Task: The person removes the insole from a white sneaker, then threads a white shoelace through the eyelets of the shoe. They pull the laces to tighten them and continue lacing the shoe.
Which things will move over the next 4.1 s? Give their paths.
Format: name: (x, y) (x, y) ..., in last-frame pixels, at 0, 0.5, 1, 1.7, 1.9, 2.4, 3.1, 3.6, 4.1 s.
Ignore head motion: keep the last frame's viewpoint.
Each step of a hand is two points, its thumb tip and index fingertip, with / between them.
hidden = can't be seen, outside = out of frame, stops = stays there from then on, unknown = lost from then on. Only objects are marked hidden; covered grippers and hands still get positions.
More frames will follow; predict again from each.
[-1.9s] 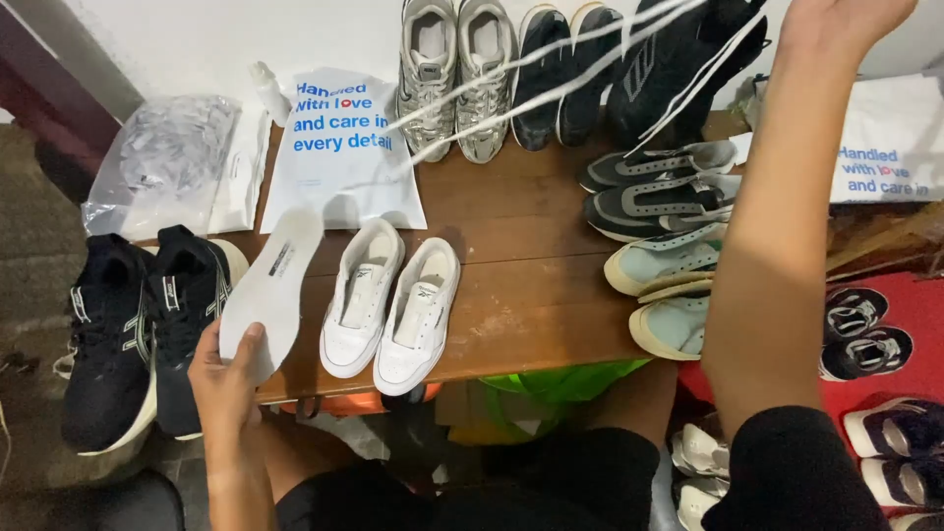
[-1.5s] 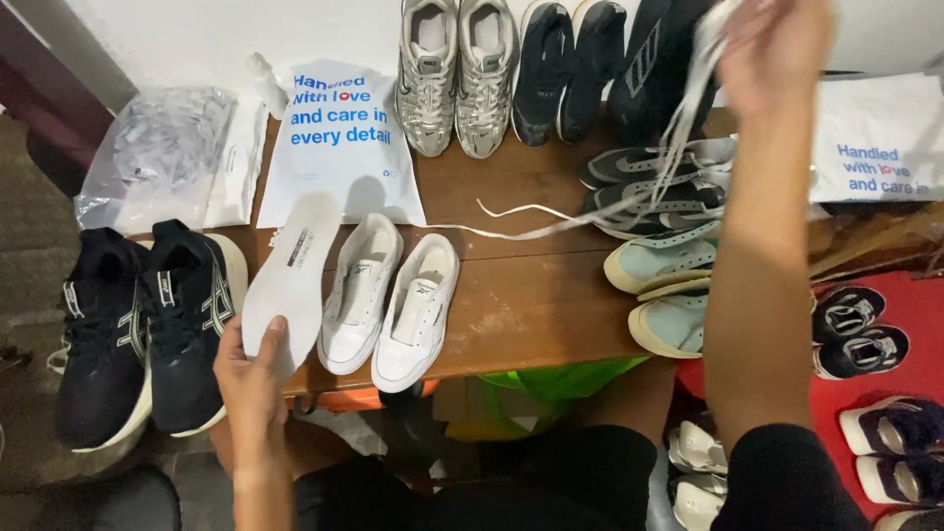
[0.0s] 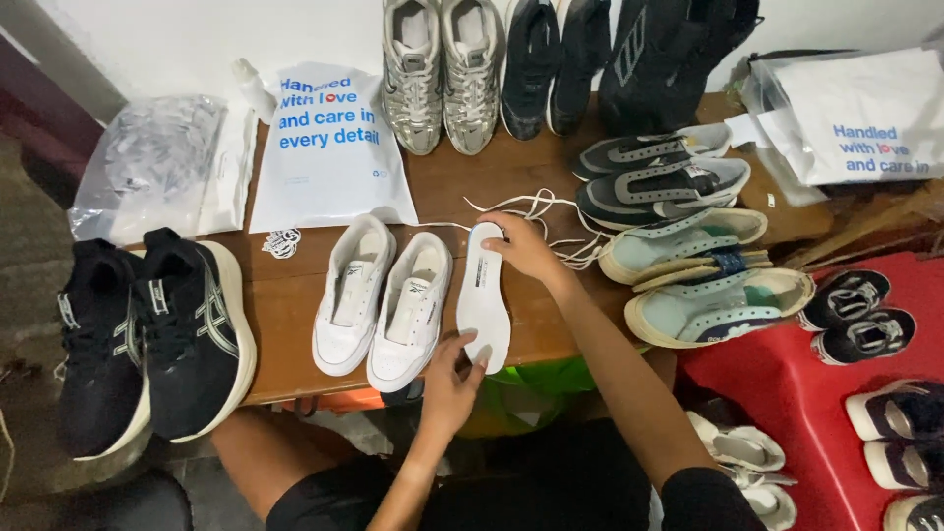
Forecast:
white leather sneaker: (352, 296) (352, 296) (352, 297) (352, 297) (349, 300) (350, 304) (342, 318) stops
white insole with blue underside: (484, 298) (482, 299) (485, 297) (483, 301) (484, 296) (492, 241) (388, 206) (382, 221) (382, 234)
left hand: (483, 358)/(475, 333) (416, 346)/(430, 332) (362, 274)/(375, 257) (369, 273)/(362, 271) (370, 278)/(362, 279) (359, 290)/(365, 284) (359, 298)/(352, 291) stops
right hand: (481, 241)/(476, 218) (504, 245)/(473, 227) (505, 273)/(465, 275) (508, 278)/(474, 271) (514, 291)/(480, 270) (509, 256)/(493, 205) (394, 214)/(360, 204) (383, 224)/(347, 224) (372, 239)/(362, 243)

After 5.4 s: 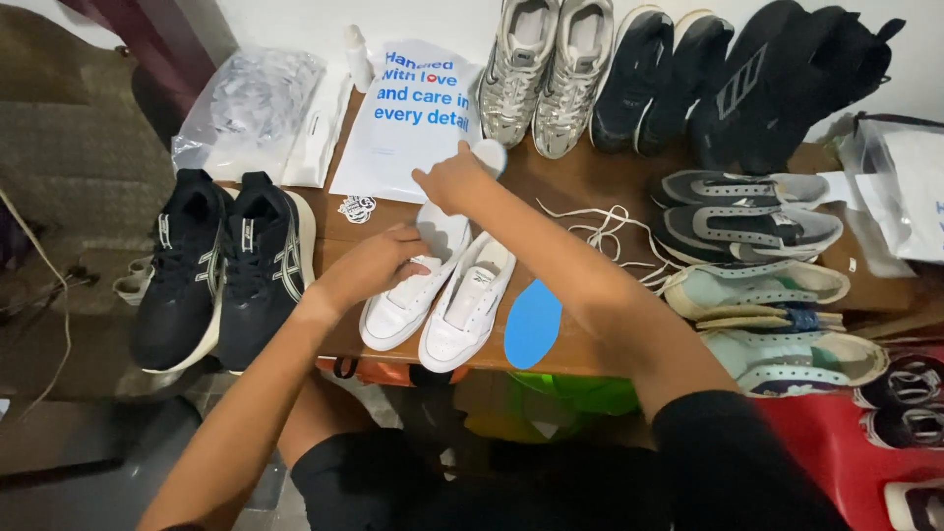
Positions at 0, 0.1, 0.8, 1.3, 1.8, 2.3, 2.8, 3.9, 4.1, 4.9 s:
white leather sneaker: (407, 295) (406, 293) (408, 296) (409, 295) (416, 290) (414, 292) (414, 289) (463, 256) (465, 276) (465, 276)
white insole with blue underside: (459, 202) (458, 209) (464, 211) (458, 229) (450, 225) (446, 233) (442, 241) (459, 223) stops
white shoelace: (619, 254) (619, 254) (619, 254) (619, 254) (619, 254) (619, 254) (619, 254) (616, 246) (602, 224) (654, 154)
left hand: (432, 271)/(428, 263) (431, 272)/(426, 262) (431, 272)/(427, 262) (428, 269)/(425, 257) (439, 263)/(437, 258) (430, 263)/(427, 253) (433, 260)/(430, 252) (465, 298)/(417, 237) (450, 285)/(406, 230) (421, 111)/(435, 129)
right hand: (453, 200)/(421, 176) (455, 228)/(413, 194) (469, 218)/(448, 209) (448, 260)/(408, 220) (446, 202)/(437, 205) (474, 230)/(428, 216) (456, 234)/(437, 230) (524, 235)/(528, 218) (545, 195)/(542, 197) (655, 160)/(649, 173)

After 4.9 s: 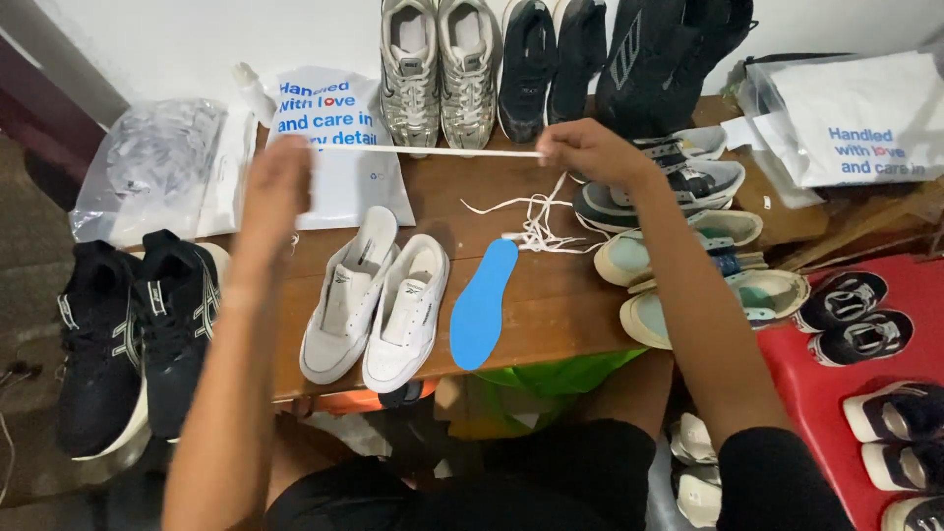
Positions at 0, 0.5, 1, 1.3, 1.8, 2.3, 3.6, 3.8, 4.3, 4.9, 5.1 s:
white shoelace: (479, 153) (377, 141) (448, 177) (427, 123) (406, 151) (499, 210) (474, 285) stops
left hand: (297, 143)/(315, 158) (43, 166)/(71, 152) (449, 138)/(457, 159) (292, 103)/(293, 133) (245, 70)/(252, 112) (476, 184)/(498, 187) (447, 251)/(461, 257) (446, 252)/(458, 257) (439, 259)/(454, 259) stops
right hand: (539, 148)/(538, 161) (583, 100)/(605, 127) (465, 122)/(489, 146) (534, 124)/(543, 150) (588, 142)/(576, 146) (603, 153)/(589, 126) (501, 307)/(501, 311) (495, 311)/(499, 305) (501, 306)/(503, 297) (497, 308)/(497, 303) (493, 311)/(494, 298)

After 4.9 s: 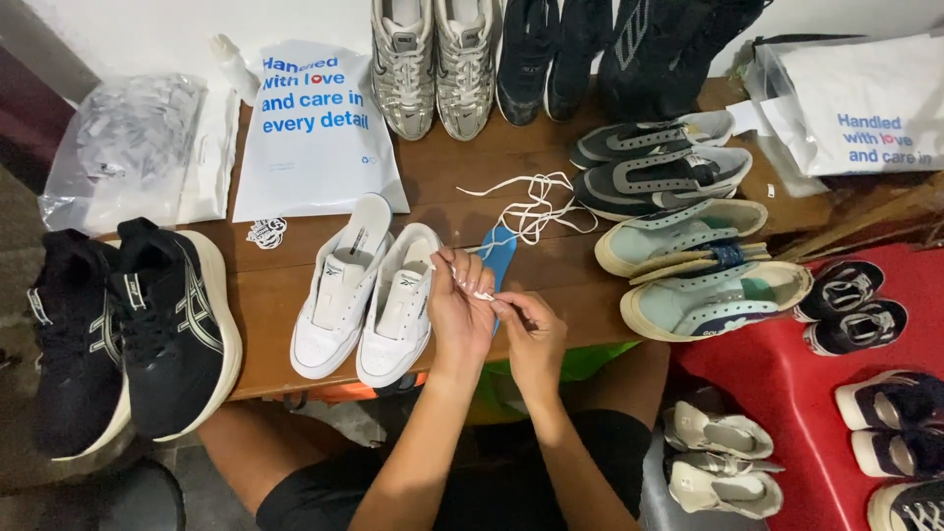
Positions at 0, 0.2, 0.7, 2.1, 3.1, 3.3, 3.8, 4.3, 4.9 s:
white shoelace: (475, 288) (477, 288) (479, 285) (508, 319) (491, 286) (493, 278) (427, 311) (386, 342) (372, 223)
left hand: (433, 255)/(449, 258) (430, 250)/(448, 257) (442, 249)/(459, 259) (346, 183)/(388, 185) (467, 295)/(485, 331) (453, 304)/(466, 340) (348, 274)/(378, 296) (349, 341)/(377, 356) (300, 318)/(322, 309)
right hand: (497, 302)/(496, 296) (492, 305)/(493, 291) (498, 304)/(501, 294) (673, 312)/(679, 307) (532, 234)/(525, 226) (571, 218)/(568, 208) (474, 322)/(473, 309) (425, 363)/(421, 346) (380, 190)/(374, 197)

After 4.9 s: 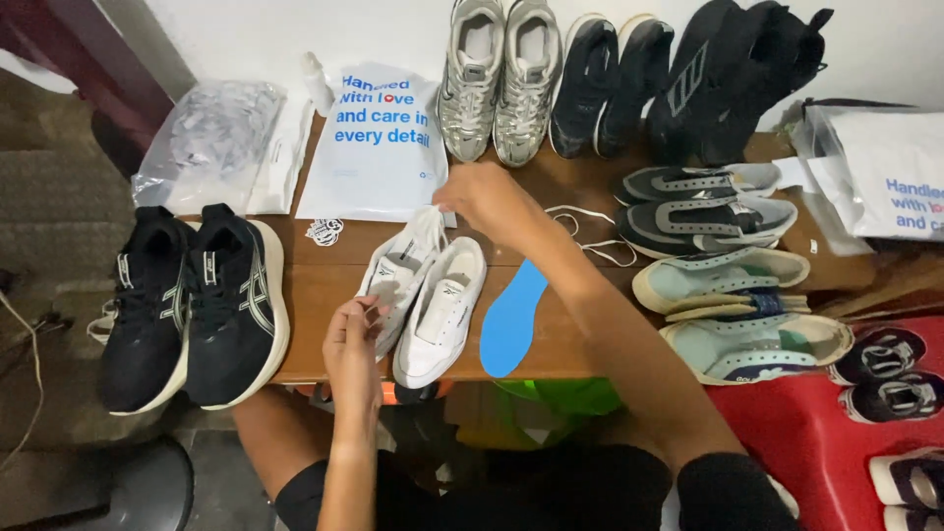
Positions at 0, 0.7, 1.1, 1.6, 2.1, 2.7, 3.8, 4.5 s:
white leather sneaker: (392, 289) (377, 294) (385, 291) (398, 280) (411, 253) (457, 217) (547, 182) (531, 188)
white insole with blue underside: (419, 236) (419, 236) (419, 236) (422, 233) (437, 201) (489, 168) (586, 152) (586, 156)
white insole with blue underside: (512, 317) (512, 317) (512, 317) (512, 317) (512, 317) (512, 317) (515, 328) (535, 309)
white shoelace: (429, 229) (423, 245) (421, 253) (431, 250) (443, 223) (492, 200) (577, 177) (579, 179)
left hand: (353, 307)/(373, 301) (350, 339)/(350, 329) (388, 357)/(348, 307) (391, 353)/(356, 283) (400, 330)/(359, 253) (430, 290)/(406, 213) (512, 230)/(510, 163) (435, 298)/(469, 284)
right hand: (441, 199)/(434, 205) (423, 247)/(429, 241) (445, 248)/(437, 249) (473, 253)/(469, 233) (472, 249)/(461, 202) (539, 210)/(543, 183) (531, 278)/(534, 256) (565, 294)/(528, 265)

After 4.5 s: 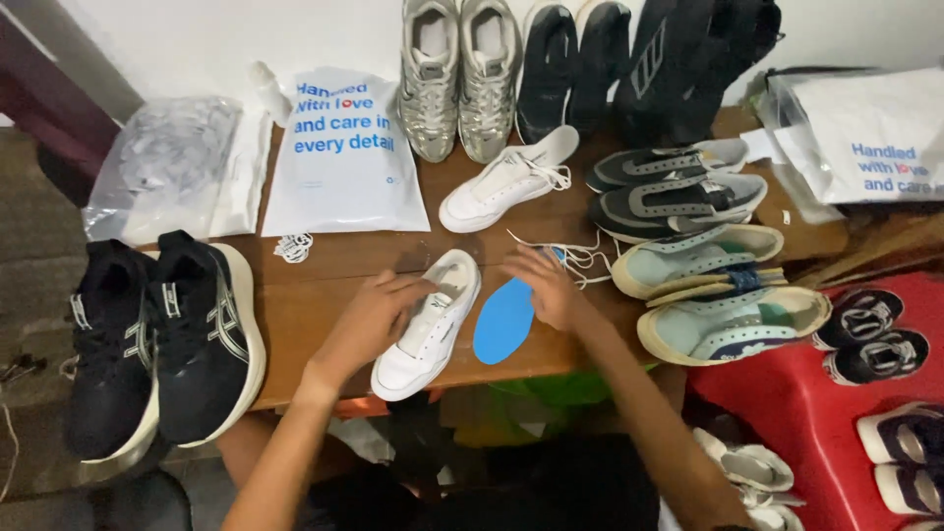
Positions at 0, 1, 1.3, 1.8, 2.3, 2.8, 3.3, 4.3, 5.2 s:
white insole with blue underside: (510, 310) (498, 311) (498, 310) (500, 310) (473, 240) (449, 263) (466, 263) (500, 258) (451, 290)
left hand: (404, 312)/(438, 294) (418, 318)/(419, 298) (413, 321)/(421, 303) (408, 341)/(416, 312) (396, 358)/(404, 354) (383, 368)/(398, 358) (381, 368)/(397, 357) (362, 347)/(385, 347) (369, 351)/(385, 346)
right hand: (539, 290)/(499, 266) (524, 292)/(511, 298) (520, 295)/(504, 292) (516, 307)/(486, 282) (491, 260)/(484, 230) (479, 287)/(482, 261) (497, 284)/(479, 256) (503, 285)/(478, 255) (434, 310)/(431, 305)

